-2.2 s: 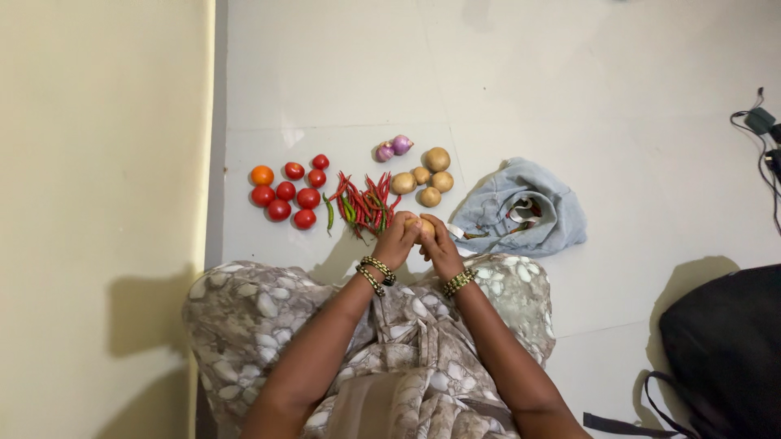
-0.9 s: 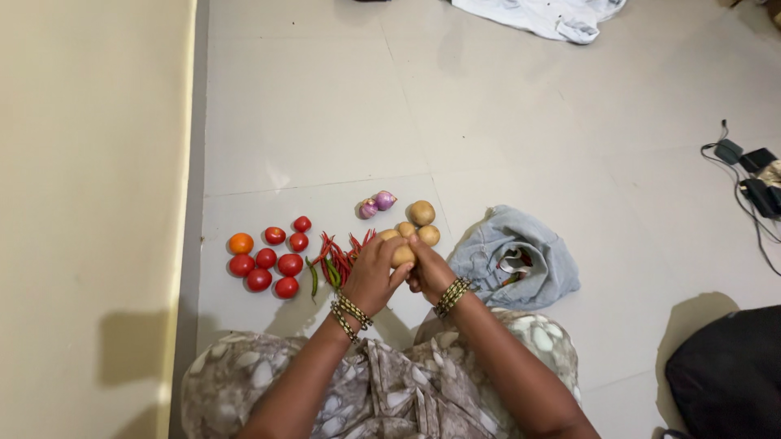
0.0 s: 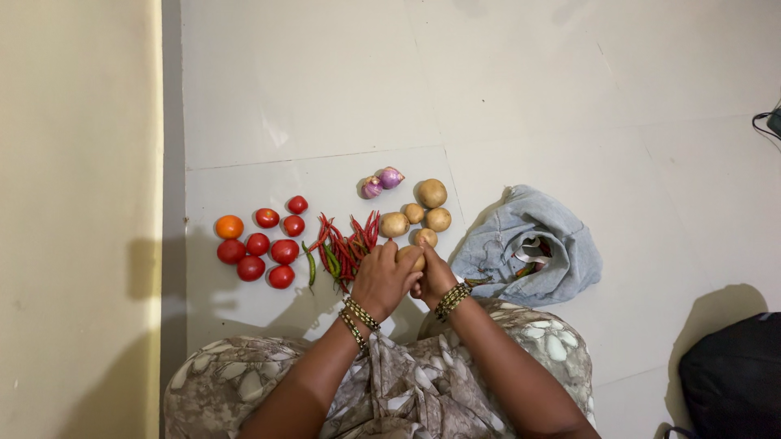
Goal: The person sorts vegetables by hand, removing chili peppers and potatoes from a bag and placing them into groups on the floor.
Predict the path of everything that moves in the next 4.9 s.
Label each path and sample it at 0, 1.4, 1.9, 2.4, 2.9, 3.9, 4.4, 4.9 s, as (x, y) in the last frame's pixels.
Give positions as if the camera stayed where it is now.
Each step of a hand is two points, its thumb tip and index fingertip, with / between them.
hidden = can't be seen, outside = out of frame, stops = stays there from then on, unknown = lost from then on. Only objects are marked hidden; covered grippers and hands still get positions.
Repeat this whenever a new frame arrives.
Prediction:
left hand: (420, 273)/(415, 247) (397, 244)/(394, 238) (397, 244)/(398, 240) (397, 243)/(396, 243) (395, 246)/(395, 242) (388, 241)/(392, 249) (409, 261)/(406, 242) (387, 240)/(390, 250)
right hand: (425, 240)/(409, 262) (403, 257)/(406, 244) (424, 240)/(409, 249) (406, 256)/(405, 240) (408, 251)/(401, 240) (398, 262)/(406, 234) (429, 236)/(410, 262) (389, 269)/(397, 239)

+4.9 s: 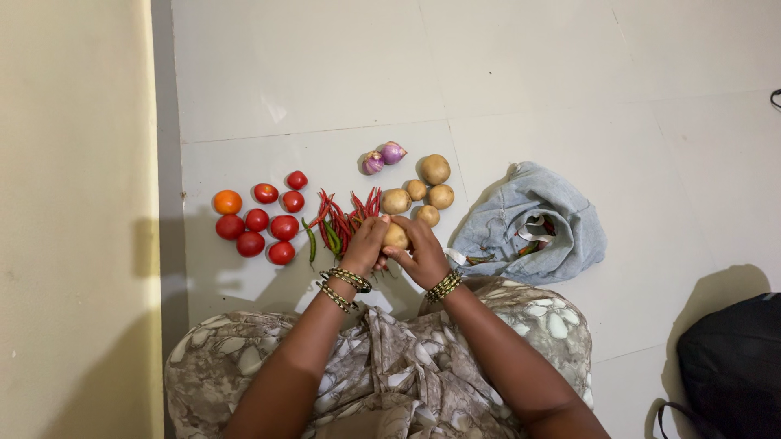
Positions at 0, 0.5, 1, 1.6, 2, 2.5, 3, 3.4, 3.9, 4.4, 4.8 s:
brown potato: (394, 235) (404, 229) (400, 227) (401, 225) (400, 228) (398, 230) (421, 217) (425, 192) stops
left hand: (385, 218)/(388, 229) (408, 236)/(400, 217) (389, 218)/(392, 220) (401, 228)/(397, 214) (389, 218)/(393, 221) (404, 234)/(402, 214) (395, 240)/(382, 213) (384, 243)/(371, 223) (393, 254)/(382, 239) (386, 258)/(375, 244) (387, 258)/(376, 243)
right hand: (387, 247)/(395, 216) (428, 214)/(409, 233) (395, 237)/(402, 211) (428, 211)/(405, 217) (396, 233)/(399, 211) (416, 219)/(401, 223) (415, 218)/(423, 205) (421, 215)/(413, 190) (563, 195)/(579, 194) (587, 203)/(595, 210) (600, 195)/(596, 199)

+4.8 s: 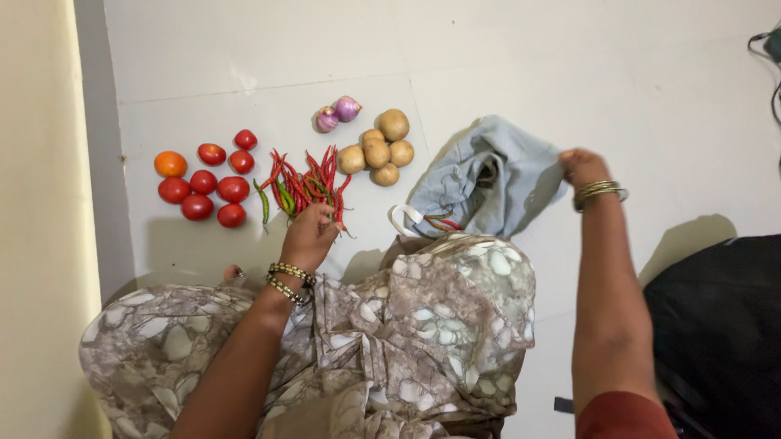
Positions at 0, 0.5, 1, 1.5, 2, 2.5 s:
left hand: (339, 225)/(329, 211) (338, 225)/(329, 213) (339, 227)/(330, 215) (346, 225)/(337, 213) (350, 224)/(340, 212) (359, 230)/(354, 208)
right hand: (563, 159)/(559, 164) (580, 155)/(582, 155) (428, 192)/(418, 175) (453, 202)/(451, 198) (444, 201)/(431, 199) (491, 196)/(492, 197)

